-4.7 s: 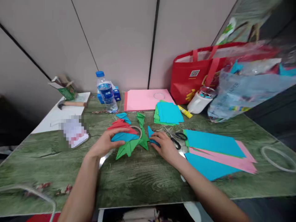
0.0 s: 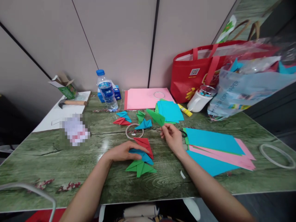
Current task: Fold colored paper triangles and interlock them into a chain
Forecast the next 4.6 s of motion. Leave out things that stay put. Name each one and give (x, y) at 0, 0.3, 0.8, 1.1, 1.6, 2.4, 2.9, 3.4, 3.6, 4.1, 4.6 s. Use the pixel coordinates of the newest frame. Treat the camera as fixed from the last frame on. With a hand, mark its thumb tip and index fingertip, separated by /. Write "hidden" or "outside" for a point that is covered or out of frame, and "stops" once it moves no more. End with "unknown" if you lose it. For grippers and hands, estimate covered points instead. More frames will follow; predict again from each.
green folded paper triangle: (156, 117) (156, 127) (147, 136) (144, 137) stops
thin white tape roll: (135, 131) (134, 131) (131, 123) (128, 120) (125, 122) (128, 123) (135, 125) (141, 129) (143, 131) (141, 129) (132, 122)
black-handled scissors: (183, 134) (183, 134) (183, 134) (171, 133) (172, 135) (172, 134) (142, 153) (141, 148) (142, 147) (144, 148) (173, 141)
left hand: (142, 159)/(150, 154) (131, 139)/(135, 136) (129, 129)/(129, 130) (125, 125)/(129, 126) (118, 122)/(123, 135) (128, 128)/(125, 129) (131, 131)/(133, 128) (133, 136)/(135, 126) (135, 136)/(135, 126) (134, 136)/(130, 135) (126, 128)/(128, 127)
right hand: (163, 126)/(162, 127) (166, 124)/(166, 130) (160, 130)/(156, 132) (177, 136)/(172, 130) (177, 142)/(173, 133) (174, 139)/(172, 134) (150, 155)/(139, 155) (145, 146)/(140, 151) (146, 144)/(140, 149) (145, 147)/(142, 152) (178, 147)/(171, 138)

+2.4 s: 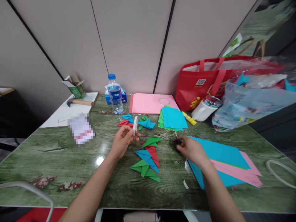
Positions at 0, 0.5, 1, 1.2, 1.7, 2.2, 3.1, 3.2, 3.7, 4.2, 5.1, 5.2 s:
thin white tape roll: (135, 126) (142, 129) (148, 133) (149, 135) (147, 133) (139, 125) (143, 130) (144, 130) (120, 130) (116, 133) stops
black-handled scissors: (177, 141) (153, 156) (151, 151) (152, 151) (153, 152) (178, 148) (184, 148) stops
small piece of white tape: hidden hidden hidden hidden hidden hidden (147, 144) (148, 144) (168, 128) (157, 130) (160, 130) (160, 129)
left hand: (135, 131)/(132, 132) (138, 134)/(140, 131) (140, 139)/(142, 130) (142, 140)/(141, 130) (140, 139)/(136, 138) (133, 130)/(134, 130) (146, 143)/(143, 141) (146, 143)/(144, 141) (129, 130)/(127, 135) (149, 148)/(149, 142) (143, 142)/(146, 140) (143, 142)/(146, 139)
right hand: (178, 146)/(177, 141) (157, 159)/(145, 159) (152, 150)/(145, 155) (153, 148)/(145, 153) (152, 151)/(148, 156) (182, 155)/(176, 144) (152, 146)/(152, 143) (150, 146)/(150, 146) (171, 127)/(170, 129) (158, 141)/(156, 135) (161, 139)/(158, 133) (161, 138)/(159, 131)

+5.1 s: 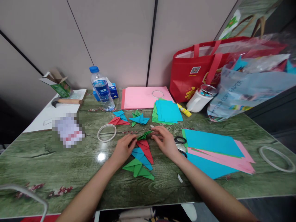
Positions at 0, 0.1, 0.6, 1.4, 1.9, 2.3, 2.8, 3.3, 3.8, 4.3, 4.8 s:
green folded paper triangle: (144, 136) (142, 134) (142, 133) (132, 129) stops
small piece of white tape: (152, 126) (153, 125) (155, 123) (148, 128) (142, 134) (144, 132) (144, 140) (139, 149) stops
left hand: (136, 140)/(139, 138) (135, 140)/(138, 136) (133, 138)/(135, 133) (138, 145)/(143, 137) (140, 147)/(141, 148) (140, 145)/(143, 146) (139, 148)/(141, 150) (138, 152)/(140, 154) (136, 153)/(140, 153) (136, 153)/(139, 151) (137, 152)/(140, 155)
right hand: (154, 135)/(151, 130) (154, 135)/(151, 128) (154, 135)/(151, 128) (145, 147)/(144, 133) (146, 147)/(141, 137) (147, 147)/(143, 134) (146, 140)/(145, 139) (142, 145)/(140, 143) (142, 147)/(139, 144) stops

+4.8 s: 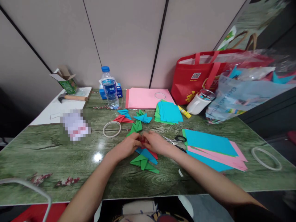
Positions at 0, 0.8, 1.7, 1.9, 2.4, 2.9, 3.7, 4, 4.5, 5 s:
chain of green, blue and red paper triangles: (146, 157) (146, 156) (147, 157) (147, 157) (146, 157) (144, 147) (145, 139) stops
small piece of white tape: (144, 146) (144, 145) hidden hidden hidden hidden hidden hidden hidden (142, 129)
left hand: (141, 147)/(144, 150) (142, 147)/(144, 151) (141, 149)/(143, 152) (140, 149)/(142, 152) (140, 149)/(142, 151) (138, 139)/(141, 141) (140, 133)/(141, 134) (139, 133)/(141, 135) (138, 132)/(141, 133) (138, 133)/(143, 132)
right hand: (144, 143)/(143, 141) (150, 141)/(150, 141) (144, 147)/(143, 146) (143, 147)/(143, 146) (143, 146)/(143, 145) (141, 137)/(141, 136) (141, 129)/(141, 129) (141, 131)/(141, 130) (140, 130)/(142, 130) (143, 126)/(143, 127)

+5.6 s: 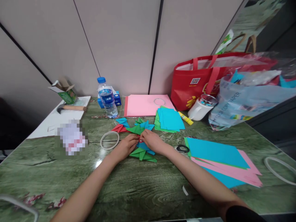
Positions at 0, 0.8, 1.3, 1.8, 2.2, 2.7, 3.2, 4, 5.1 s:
green folded paper triangle: (136, 130) (136, 130) (136, 130) (136, 130) (138, 125) (152, 134) (153, 135) (152, 134) (155, 134)
left hand: (138, 144)/(142, 143) (138, 144)/(142, 143) (137, 144)/(142, 140) (137, 145)/(143, 141) (137, 145)/(142, 143) (137, 145)/(141, 143) (137, 145)/(143, 143) (141, 140)/(146, 136) (144, 141)/(146, 141)
right hand: (141, 139)/(141, 139) (148, 129)/(148, 133) (236, 177)/(216, 173) (152, 132)/(145, 133) (148, 130)/(143, 129) (158, 128)/(156, 128) (153, 131)/(151, 131) (154, 129)/(149, 128) (155, 134)/(154, 126)

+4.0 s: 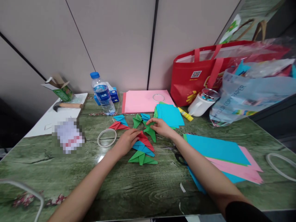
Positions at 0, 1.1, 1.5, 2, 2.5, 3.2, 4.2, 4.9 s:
chain of green, blue and red paper triangles: (143, 149) (143, 152) (143, 151) (142, 152) (142, 152) (142, 152) (140, 153) (138, 154)
green folded paper triangle: (150, 131) (152, 132) (152, 134) (148, 134) (147, 134) (146, 133) stops
left hand: (139, 138)/(143, 133) (141, 138)/(144, 139) (141, 138)/(144, 137) (141, 139)/(144, 136) (141, 138)/(144, 137) (141, 137)/(144, 137) (141, 137)/(142, 138) (142, 136)/(140, 139)
right hand: (151, 126)/(147, 125) (153, 132)/(151, 123) (153, 132)/(154, 130) (151, 135)/(150, 132) (152, 137)/(150, 134) (152, 138)/(149, 137) (149, 140)/(145, 138) (148, 138)/(148, 139)

